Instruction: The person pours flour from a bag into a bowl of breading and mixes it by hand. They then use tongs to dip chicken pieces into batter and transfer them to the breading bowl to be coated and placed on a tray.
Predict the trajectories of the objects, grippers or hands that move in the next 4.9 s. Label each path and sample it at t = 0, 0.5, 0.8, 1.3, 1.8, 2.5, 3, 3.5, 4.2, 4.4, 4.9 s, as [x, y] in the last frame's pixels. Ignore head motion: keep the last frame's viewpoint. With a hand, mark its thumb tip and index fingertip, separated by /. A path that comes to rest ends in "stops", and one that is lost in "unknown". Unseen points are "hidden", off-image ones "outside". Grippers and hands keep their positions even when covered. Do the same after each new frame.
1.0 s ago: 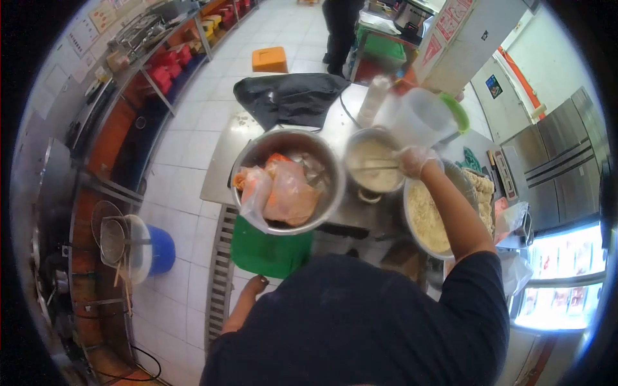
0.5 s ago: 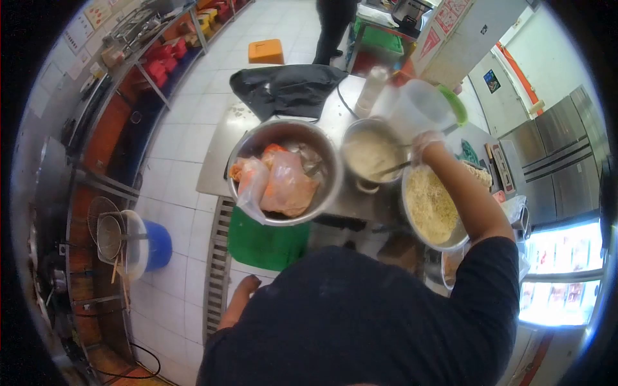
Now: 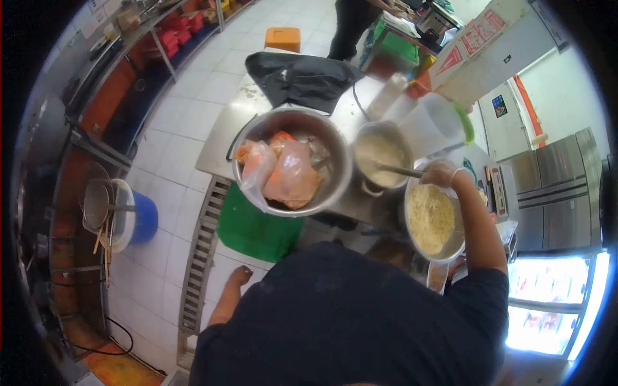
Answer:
metal tongs: [402, 171] [392, 166] [393, 162] [401, 165] [397, 160] [393, 155] [393, 161] [394, 158] [392, 169] [406, 178] [413, 177]
left hand: [252, 271]/[250, 269] [253, 262]/[249, 261] [255, 271]/[251, 269] [252, 262]/[248, 262] [247, 263]/[247, 262] [252, 258]/[248, 255] [253, 274]/[250, 272] [270, 265]/[265, 264] [310, 315]/[306, 315] [302, 304]/[297, 304] [282, 322]/[277, 323]
right hand: [422, 180]/[426, 176] [410, 167]/[410, 167] [413, 164]/[414, 162] [417, 171]/[421, 168] [416, 165]/[420, 164] [410, 163]/[410, 162] [415, 170]/[413, 168] [415, 164]/[413, 164] [422, 170]/[423, 162] [430, 166]/[432, 158] [456, 127]/[455, 127]

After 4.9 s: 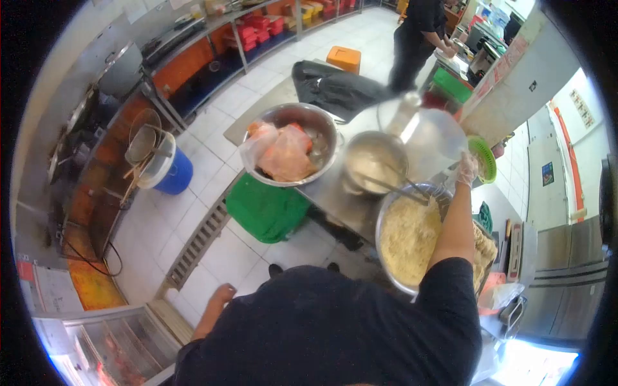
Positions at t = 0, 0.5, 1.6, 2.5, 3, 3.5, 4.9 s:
translucent plastic pitcher: [434, 141] [430, 150] [428, 149] [420, 148] [421, 150] [426, 149] [437, 152]
left hand: [237, 289]/[234, 289] [260, 288]/[257, 287] [267, 289]/[262, 289] [260, 286]/[255, 285] [263, 290]/[258, 290] [265, 289]/[261, 288] [187, 236]/[187, 236]
right hand: [462, 149]/[463, 151] [453, 132]/[456, 135] [450, 131]/[454, 133] [437, 126]/[441, 124] [435, 128]/[440, 124] [451, 126]/[449, 125] [200, 123]/[207, 87]

